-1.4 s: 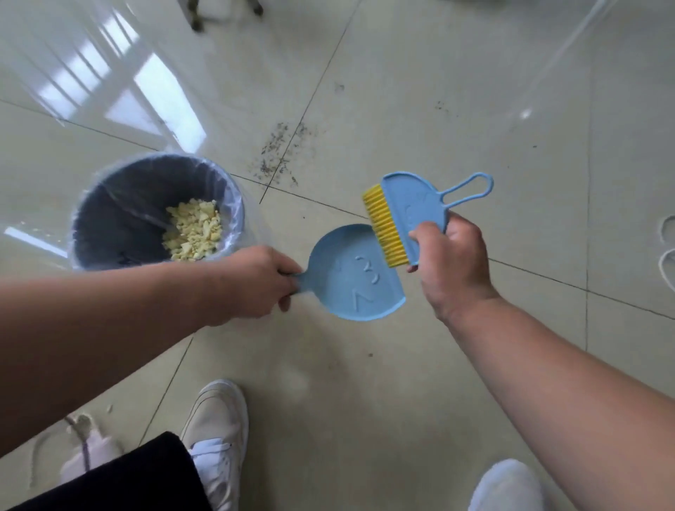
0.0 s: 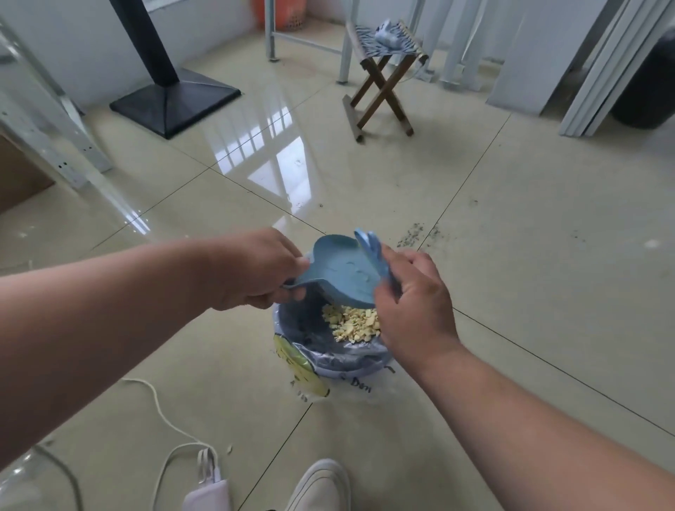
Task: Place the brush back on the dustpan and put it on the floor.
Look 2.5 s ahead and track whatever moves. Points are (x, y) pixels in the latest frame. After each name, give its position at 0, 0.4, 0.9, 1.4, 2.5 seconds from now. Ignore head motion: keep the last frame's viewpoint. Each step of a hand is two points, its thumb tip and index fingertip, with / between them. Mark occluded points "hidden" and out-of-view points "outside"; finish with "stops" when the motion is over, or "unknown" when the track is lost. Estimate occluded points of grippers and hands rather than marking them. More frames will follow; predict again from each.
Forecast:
small blue dustpan: (340, 269) (422, 258) outside outside (576, 487)
blue hand brush with yellow bristles: (378, 263) (424, 270) outside outside (573, 494)
left hand: (301, 263)/(296, 288) (381, 290)/(407, 295) outside outside outside/(527, 505)
right hand: (386, 278)/(374, 244) (459, 295)/(438, 274) outside outside outside/(622, 508)

